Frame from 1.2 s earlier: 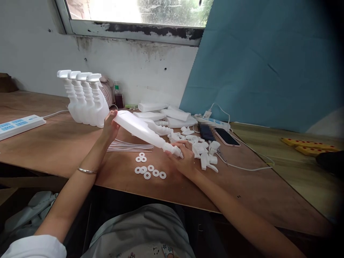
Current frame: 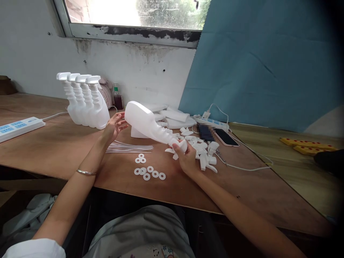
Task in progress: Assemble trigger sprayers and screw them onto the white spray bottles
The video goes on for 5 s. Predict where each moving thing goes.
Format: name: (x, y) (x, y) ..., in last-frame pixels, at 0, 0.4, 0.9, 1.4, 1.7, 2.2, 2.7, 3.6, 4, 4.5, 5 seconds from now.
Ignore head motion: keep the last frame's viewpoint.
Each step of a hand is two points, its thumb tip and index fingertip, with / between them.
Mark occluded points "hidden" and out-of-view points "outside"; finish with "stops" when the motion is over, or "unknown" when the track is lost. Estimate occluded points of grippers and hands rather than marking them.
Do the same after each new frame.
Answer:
white spray bottle: (145, 123) (142, 123) (142, 128) (140, 126) (141, 125) (139, 126) (133, 131) (128, 133) (129, 122) (132, 122) (134, 120)
white trigger sprayer: (181, 147) (180, 147) (178, 150) (179, 148) (179, 147) (178, 148) (172, 158) (169, 168) (168, 151) (175, 145) (175, 145)
left hand: (121, 115)/(125, 114) (115, 111)/(120, 115) (120, 115)/(128, 115) (121, 116)/(128, 110) (121, 121)/(126, 108) (121, 126)/(127, 113) (114, 133)/(117, 110) (108, 127)/(113, 120) (113, 120)/(114, 110) (115, 119)/(115, 108) (119, 118)/(115, 109)
right hand: (174, 144)/(175, 143) (173, 145)/(174, 144) (169, 149)/(172, 147) (171, 147)/(173, 146) (172, 144)/(173, 144) (172, 145)/(171, 145) (169, 147)/(167, 154) (165, 152)/(161, 160) (173, 144)/(166, 138) (172, 147)/(165, 152) (175, 143)/(169, 158)

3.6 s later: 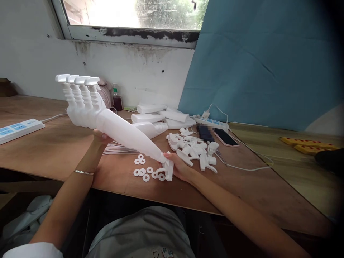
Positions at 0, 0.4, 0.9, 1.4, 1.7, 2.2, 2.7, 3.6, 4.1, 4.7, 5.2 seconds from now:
white spray bottle: (126, 134) (127, 123) (130, 123) (132, 121) (138, 115) (121, 125) (108, 124) (114, 125) (114, 124) (121, 122) (117, 118)
white trigger sprayer: (168, 168) (167, 152) (174, 146) (174, 145) (176, 145) (165, 150) (108, 96) (109, 90) (104, 87) (112, 89) (112, 87)
left hand: (107, 128)/(112, 121) (111, 122)/(113, 112) (114, 121)/(113, 110) (117, 119)/(113, 110) (140, 125)/(138, 107) (161, 140)/(165, 140) (118, 103)/(115, 97) (118, 90)/(115, 90) (111, 91)/(113, 89) (125, 97)/(115, 88) (123, 115)/(117, 110)
right hand: (163, 153)/(160, 161) (172, 145)/(165, 139) (171, 147)/(164, 153) (174, 144)/(168, 159) (176, 145)/(168, 160) (172, 156)/(162, 170) (167, 158)/(162, 173) (163, 160)/(162, 175) (162, 160)/(161, 175) (160, 160)/(161, 175) (159, 161)/(161, 175)

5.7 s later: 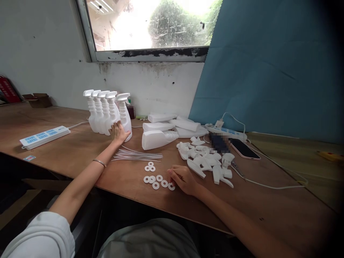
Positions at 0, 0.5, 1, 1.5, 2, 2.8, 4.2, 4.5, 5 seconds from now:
white spray bottle: (125, 122) (122, 121) (126, 128) (143, 137) (144, 138) (143, 140) (122, 121) stops
white trigger sprayer: (123, 97) (119, 96) (141, 105) (171, 159) (170, 168) (170, 169) (119, 97) stops
white trigger sprayer: hidden hidden hidden hidden hidden hidden (183, 150) (183, 150) (174, 152)
left hand: (130, 131)/(121, 122) (125, 130)/(116, 119) (129, 132)/(124, 121) (131, 138)/(141, 137) (131, 137)/(140, 137) (131, 139)/(140, 138) (127, 130)/(115, 119) (132, 134)/(131, 130) (150, 186)/(154, 171)
right hand: (169, 170)/(171, 184) (169, 170)/(171, 184) (169, 169)/(168, 169) (175, 164)/(178, 151) (178, 168)/(173, 158) (177, 168)/(172, 159) (180, 160)/(178, 152) (182, 159)/(182, 151) (177, 157)/(179, 150)

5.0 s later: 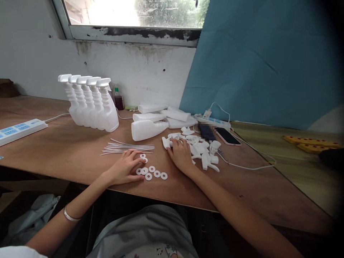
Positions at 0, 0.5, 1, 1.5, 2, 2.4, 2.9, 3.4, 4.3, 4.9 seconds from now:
white trigger sprayer: (167, 143) (166, 144) (167, 141) (157, 157) (155, 164) (156, 165) (155, 165) stops
white ring washer: (139, 171) (139, 170) (141, 159) (149, 153) (152, 156) hidden hidden hidden (151, 160) (152, 160)
left hand: (143, 178)/(146, 162) (142, 174)/(139, 167) (143, 161)/(142, 156) (152, 155)/(153, 149) (154, 160)/(155, 156) (155, 160)/(158, 156) (154, 160)/(154, 157) (153, 160)/(155, 156) (154, 165)/(150, 161) (155, 167)/(151, 163)
right hand: (169, 147)/(171, 140) (170, 148)/(171, 144) (172, 150)/(167, 144) (162, 162)/(156, 157) (158, 165)/(157, 161) (158, 164)/(157, 159) (159, 164)/(156, 157) (159, 165)/(156, 160) (156, 169)/(154, 162) (157, 168)/(153, 164)

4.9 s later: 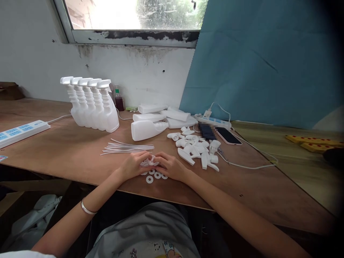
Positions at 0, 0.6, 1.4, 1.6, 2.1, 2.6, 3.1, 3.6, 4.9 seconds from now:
thin white dip tube: hidden hidden hidden hidden hidden hidden (133, 150) (128, 153) (127, 134)
left hand: (154, 166)/(150, 162) (154, 167)/(151, 164) (155, 167)/(152, 161) (155, 167)/(153, 160) (155, 165)/(152, 161) (154, 164)/(152, 158) (125, 149)/(124, 151) (117, 152)/(115, 154) (147, 148)/(144, 146)
right hand: (156, 167)/(152, 163) (156, 167)/(152, 164) (156, 167)/(155, 158) (156, 167)/(153, 157) (155, 167)/(152, 156) (155, 167)/(152, 157) (157, 162)/(155, 149) (155, 164)/(154, 153) (154, 167)/(155, 157)

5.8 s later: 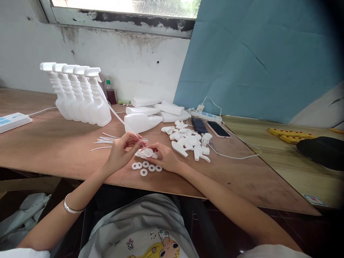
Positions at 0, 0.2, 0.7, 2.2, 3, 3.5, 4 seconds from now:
white trigger sprayer: (146, 153) (147, 153) (148, 153) (148, 149) (189, 128) (195, 129) (193, 130)
thin white dip tube: (118, 117) (119, 116) (147, 118) (153, 122) (160, 95) (166, 102) (159, 108)
white spray bottle: (140, 123) (140, 123) (140, 123) (140, 123) (136, 122) (120, 112) (116, 111)
left hand: (143, 145)/(140, 141) (144, 145)/(140, 143) (151, 149)/(148, 149) (154, 142)/(151, 140) (125, 113)/(118, 113) (104, 109)/(104, 110) (99, 108)/(99, 110)
right hand: (148, 160)/(148, 150) (148, 160)/(148, 150) (148, 159)/(148, 150) (149, 153)/(150, 143) (187, 122)/(191, 120) (198, 122)/(198, 121) (193, 123)/(194, 120)

